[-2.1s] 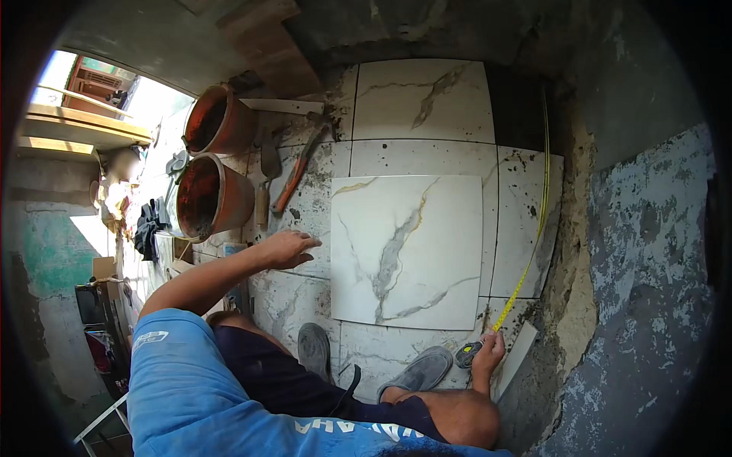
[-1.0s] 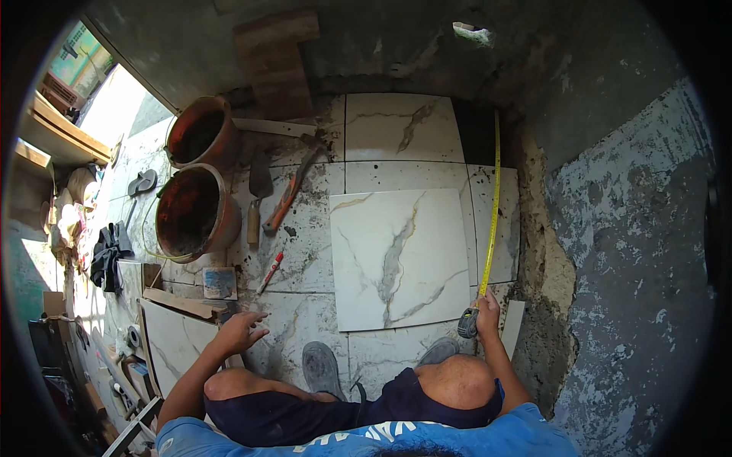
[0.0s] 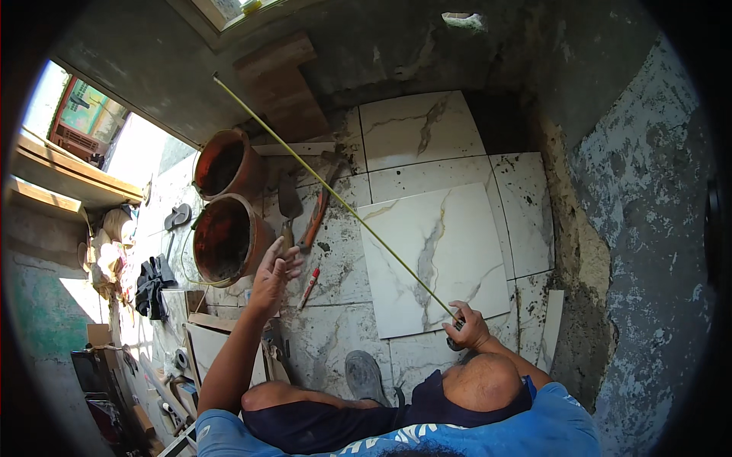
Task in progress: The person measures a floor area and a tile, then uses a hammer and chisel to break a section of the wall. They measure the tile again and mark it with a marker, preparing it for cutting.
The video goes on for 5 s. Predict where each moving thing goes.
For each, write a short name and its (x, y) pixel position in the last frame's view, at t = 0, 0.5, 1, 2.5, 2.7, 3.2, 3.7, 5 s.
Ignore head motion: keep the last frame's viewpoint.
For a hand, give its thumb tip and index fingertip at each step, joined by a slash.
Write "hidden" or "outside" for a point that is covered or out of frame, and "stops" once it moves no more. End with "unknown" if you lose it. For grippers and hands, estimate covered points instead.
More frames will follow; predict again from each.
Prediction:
yellow tape measure: (456, 338) (438, 355) (401, 346) hidden hidden hidden hidden hidden
small white cigarette-like stick: hidden hidden hidden hidden hidden hidden (506, 168) (448, 210)
left hand: (279, 258)/(283, 240) (325, 292)/(340, 288) (355, 345)/(357, 320) (310, 335)/(297, 313) (315, 302)/(303, 286) (353, 217)/(351, 199) (381, 193)/(373, 176) (323, 313)/(316, 309)
right hand: (445, 327)/(451, 303) (422, 348)/(423, 320) (386, 325)/(391, 305) (464, 252)/(482, 234) (464, 248)/(481, 231) (500, 207)/(508, 193) (499, 168)/(510, 170) (438, 206)/(445, 201)

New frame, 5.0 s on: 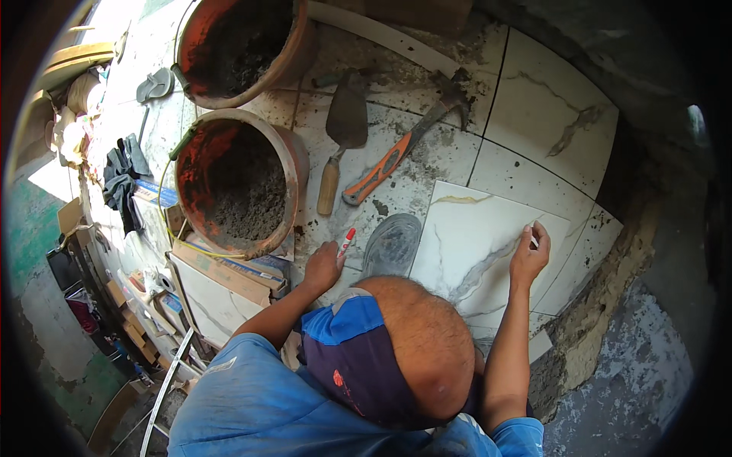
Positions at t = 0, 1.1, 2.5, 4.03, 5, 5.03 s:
left hand: (344, 260)/(335, 252) (493, 148)/(507, 136) (479, 87)/(494, 55) (499, 74)/(505, 40) (505, 78)/(503, 40) (505, 78)/(503, 40)
right hand: (528, 230)/(537, 224) (438, 391)/(436, 395) (444, 396)/(442, 396) (616, 161)/(604, 156) stops

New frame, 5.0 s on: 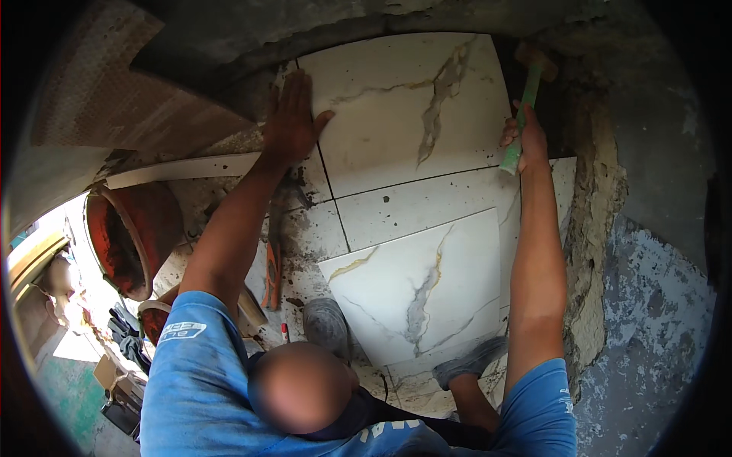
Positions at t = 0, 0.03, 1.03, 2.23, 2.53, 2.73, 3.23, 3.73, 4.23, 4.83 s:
rubber mallet with green handle: (526, 103) (519, 103) (528, 142) (521, 115) (528, 122) (526, 127) (553, 178) (481, 256) (473, 298) (467, 286)
left hand: (329, 114)/(303, 77) (329, 114)/(303, 77) (321, 192)/(351, 130) unknown
right hand: (520, 102)/(507, 102) (519, 102)/(506, 103) (527, 145)/(513, 145) (523, 125)/(510, 125) (527, 130)/(514, 129) (527, 134)/(515, 132) (550, 188)/(538, 181) (461, 278)/(455, 268) (450, 321)/(449, 311) (445, 303)/(447, 303)

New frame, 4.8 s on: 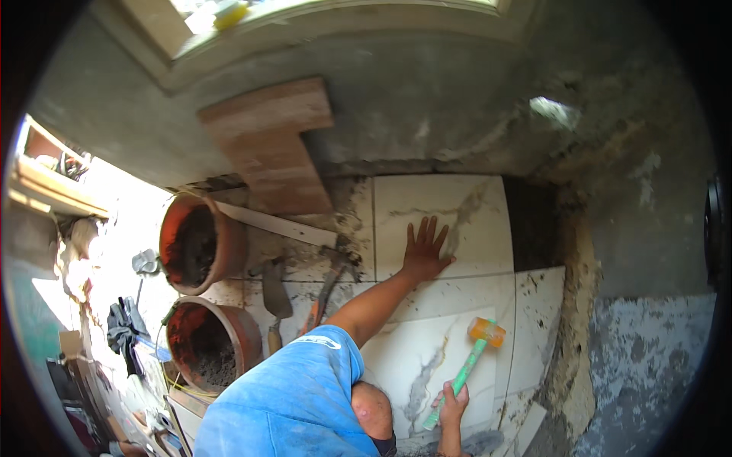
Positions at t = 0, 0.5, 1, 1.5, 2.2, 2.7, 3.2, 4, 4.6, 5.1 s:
rubber mallet with green handle: (467, 367) (441, 323) (402, 280) (372, 277) (365, 277) (349, 280) stops
claw hammer with orange handle: (324, 297) (324, 297) (324, 297) (321, 300) (309, 319) (303, 320) (475, 356) (545, 407) (576, 408) (542, 426)
metal chisel: hidden (271, 266) (271, 266) (271, 266) (271, 266) (271, 266) (281, 256) (282, 210) (389, 295) (351, 228)
left hand: (452, 258)/(443, 225) (395, 270)/(388, 236) (355, 311)/(348, 298) (326, 319)/(317, 304) (317, 334)/(308, 325) (334, 349)/(324, 332) (292, 258)/(289, 252) (283, 223)/(282, 208) (419, 303)/(416, 300) (350, 243)/(344, 238)
right hand: (446, 383)/(448, 385) (427, 337)/(430, 337) (391, 291)/(394, 293) (359, 292)/(364, 291) (345, 315)/(362, 299) (329, 325)/(328, 317) (468, 353)/(470, 353) (521, 394)/(521, 393) (541, 394)/(538, 390) (509, 424)/(508, 421)

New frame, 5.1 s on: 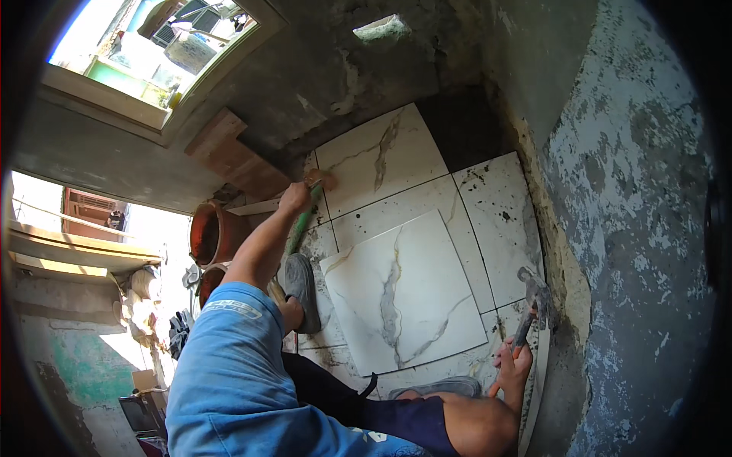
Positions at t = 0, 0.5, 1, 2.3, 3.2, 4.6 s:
claw hammer with orange handle: (520, 334) (528, 340) (527, 346) (458, 206) (461, 134) (469, 128)
metal chisel: (310, 185) hidden hidden (475, 122) (489, 109) (496, 105)
left hand: (307, 193)/(305, 193) (298, 220)/(296, 220) (288, 218)/(280, 216) (479, 113)/(481, 117) (489, 97)/(491, 108) (489, 93)/(493, 98)
right hand: (504, 345)/(505, 343) (512, 350)/(516, 349) (508, 351)/(510, 350) (439, 209)/(440, 216) (451, 131)/(450, 138) (462, 130)/(463, 137)

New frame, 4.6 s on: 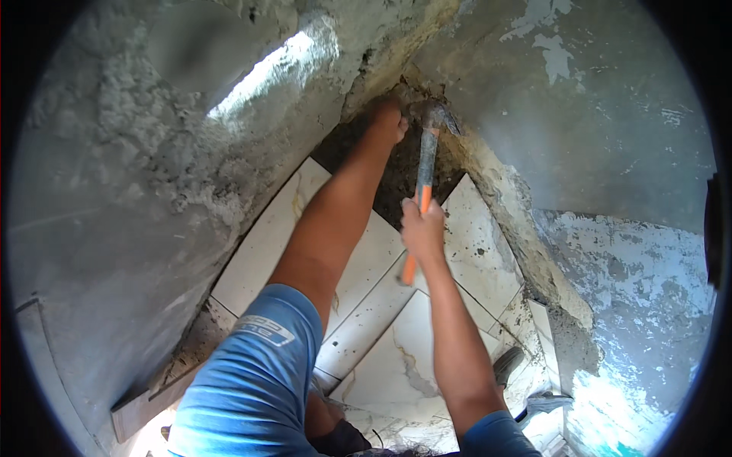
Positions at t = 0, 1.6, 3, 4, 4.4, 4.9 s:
claw hammer with orange handle: (423, 192) (468, 228) (411, 215) (486, 250) (501, 242) (499, 248)
metal chisel: (403, 111) (403, 118) (406, 126) (395, 120) (387, 116) (401, 119)
left hand: (389, 95)/(395, 101) (393, 102)/(397, 112) (395, 109)/(397, 120) (384, 107)/(390, 115) (381, 105)/(378, 109) (386, 102)/(389, 108)
right hand: (416, 199)/(417, 206) (425, 220)/(428, 227) (399, 217)/(402, 228) (445, 234)/(440, 244) (460, 229)/(457, 237) (447, 220)/(439, 228)

